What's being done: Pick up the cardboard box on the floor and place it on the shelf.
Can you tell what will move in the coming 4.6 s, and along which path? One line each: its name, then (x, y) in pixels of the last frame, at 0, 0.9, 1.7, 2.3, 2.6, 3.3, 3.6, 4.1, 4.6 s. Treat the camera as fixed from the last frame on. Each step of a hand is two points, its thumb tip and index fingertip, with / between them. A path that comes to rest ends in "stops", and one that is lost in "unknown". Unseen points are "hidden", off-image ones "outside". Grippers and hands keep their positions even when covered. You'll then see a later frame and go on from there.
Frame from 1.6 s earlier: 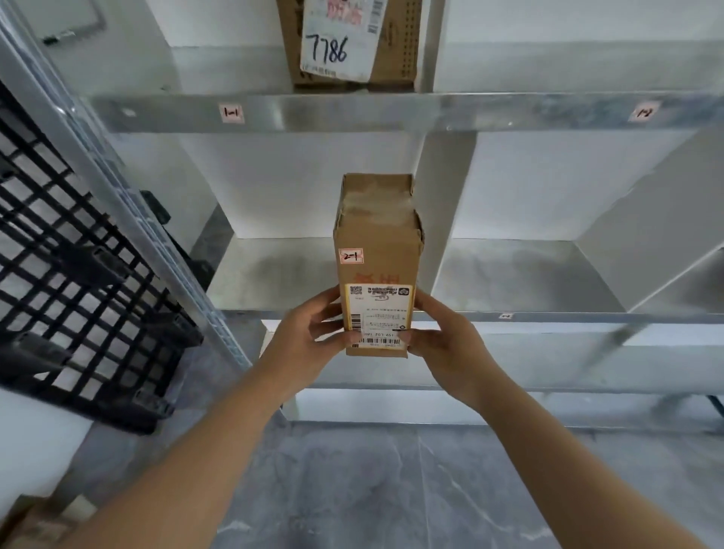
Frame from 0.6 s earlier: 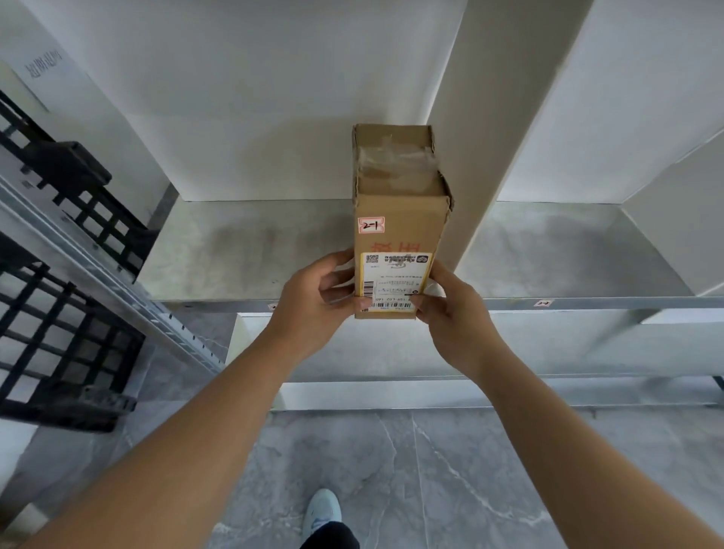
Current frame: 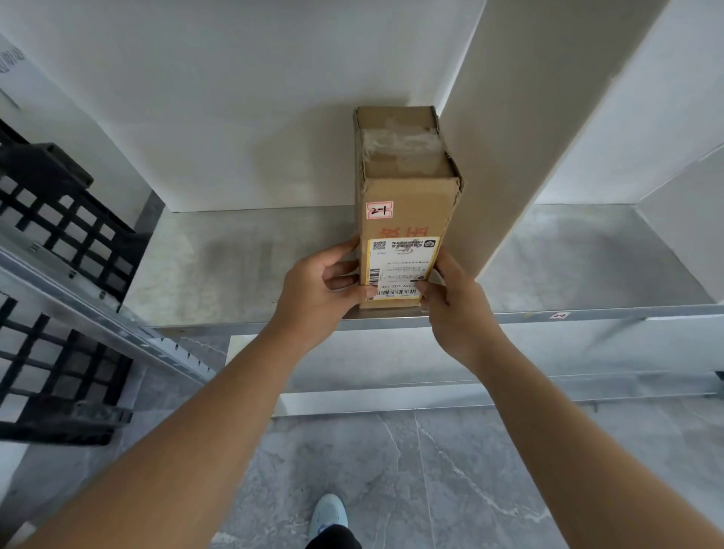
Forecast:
left hand: (370, 295)/(356, 245) (374, 287)/(352, 231) (351, 345)/(339, 316) outside outside outside outside outside outside
right hand: (429, 284)/(418, 247) (426, 281)/(415, 245) (430, 340)/(411, 316) outside outside outside outside outside outside

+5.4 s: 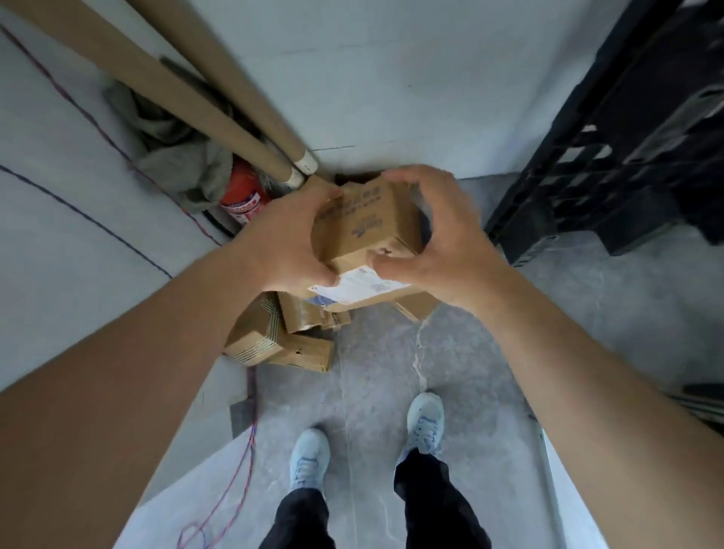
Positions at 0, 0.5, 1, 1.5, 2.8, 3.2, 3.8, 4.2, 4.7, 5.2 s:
cardboard box with blue tape: (364, 243) (491, 148) hidden hidden hidden hidden hidden hidden hidden hidden

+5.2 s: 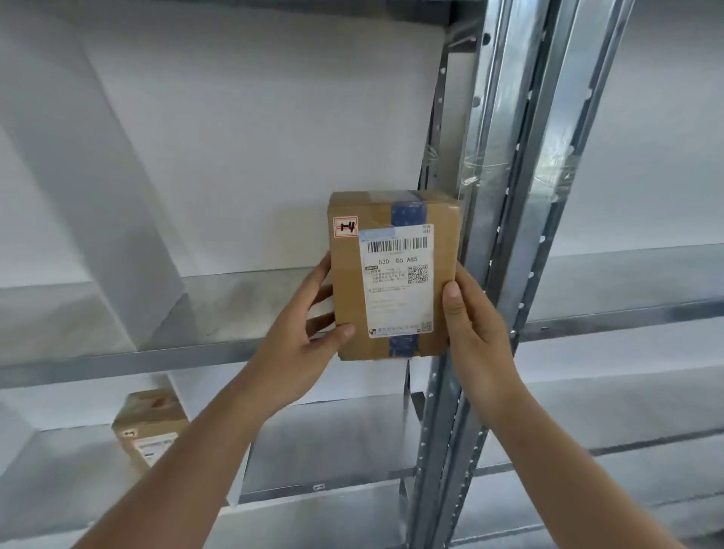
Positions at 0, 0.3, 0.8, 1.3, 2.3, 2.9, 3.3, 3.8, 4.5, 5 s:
cardboard box with blue tape: (394, 275) (378, 275) (369, 264) (381, 256) (382, 251) (392, 246) (392, 246) hidden hidden hidden
left hand: (353, 327)/(335, 254) (347, 323)/(336, 256) (331, 309)/(326, 252) (336, 296)/(323, 240) (341, 290)/(310, 247) (203, 352)/(215, 307) outside outside unknown
right hand: (452, 287)/(441, 255) (450, 283)/(447, 264) (433, 280)/(426, 267) (430, 279)/(418, 264) (420, 303)/(404, 276) (240, 361)/(239, 309) outside outside unknown

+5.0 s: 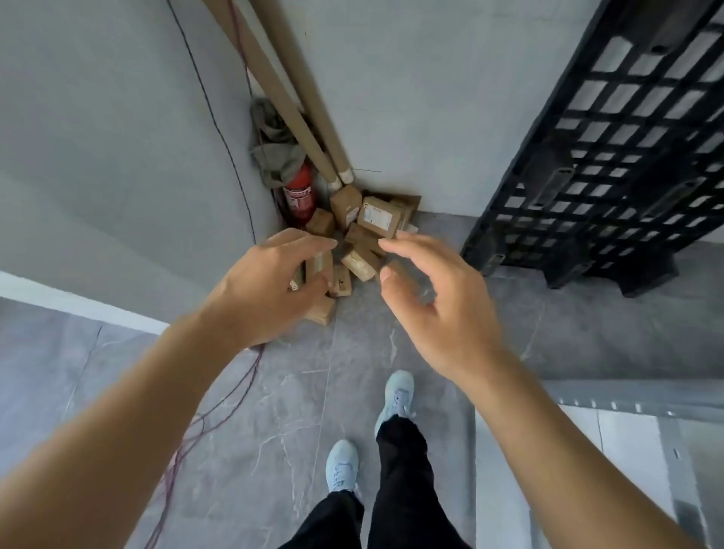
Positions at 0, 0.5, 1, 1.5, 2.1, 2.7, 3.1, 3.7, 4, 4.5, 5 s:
cardboard box with green striped tape: (285, 272) (285, 272) (287, 274) (289, 283) (294, 275) (313, 258) (330, 222) (383, 80) outside hidden hidden
left hand: (320, 274)/(333, 244) (297, 251)/(302, 239) (282, 274)/(285, 265) (287, 269)/(284, 274) (301, 267)/(282, 273) (311, 262)/(304, 256) (322, 234)/(292, 203) (322, 49)/outside outside unknown
right hand: (389, 269)/(381, 243) (328, 237)/(326, 232) (301, 277)/(301, 272) (299, 282)/(295, 284) (311, 283)/(309, 276) (334, 266)/(335, 270) (352, 233)/(358, 235) (395, 125)/(420, 119) (529, 31)/(581, 23) unknown

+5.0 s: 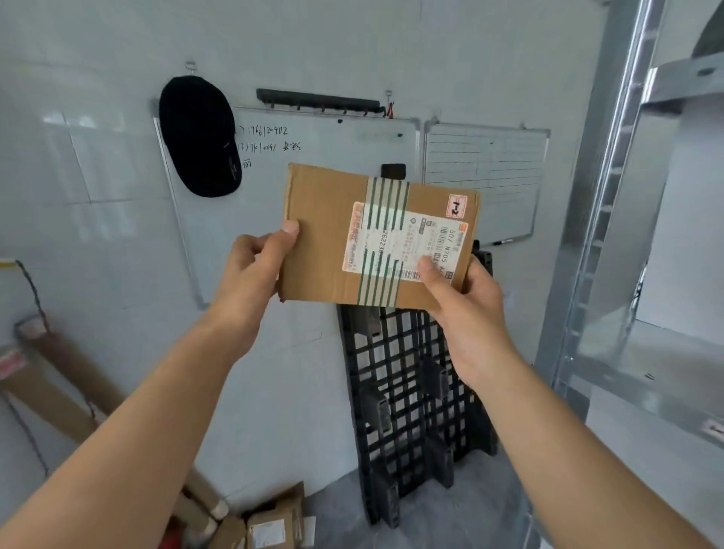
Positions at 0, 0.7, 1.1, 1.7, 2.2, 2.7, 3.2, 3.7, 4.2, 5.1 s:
cardboard box with green striped tape: (379, 238) (437, 230) (474, 239) (650, 288) hidden hidden hidden hidden hidden hidden
left hand: (292, 223)/(286, 246) (375, 279)/(360, 246) (405, 270)/(417, 254) (531, 325)/(555, 298) unknown
right hand: (420, 263)/(428, 247) (460, 255)/(466, 230) (539, 259)/(526, 232) outside unknown

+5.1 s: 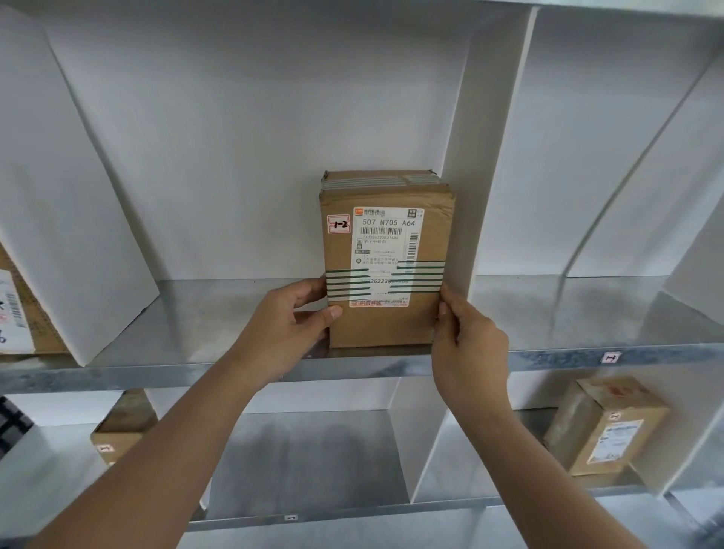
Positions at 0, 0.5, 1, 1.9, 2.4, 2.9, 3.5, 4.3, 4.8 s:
left hand: (335, 309)/(341, 279) (337, 305)/(336, 283) (313, 333)/(298, 290) unknown
right hand: (452, 305)/(438, 283) (454, 301)/(436, 284) (419, 325)/(411, 304) unknown

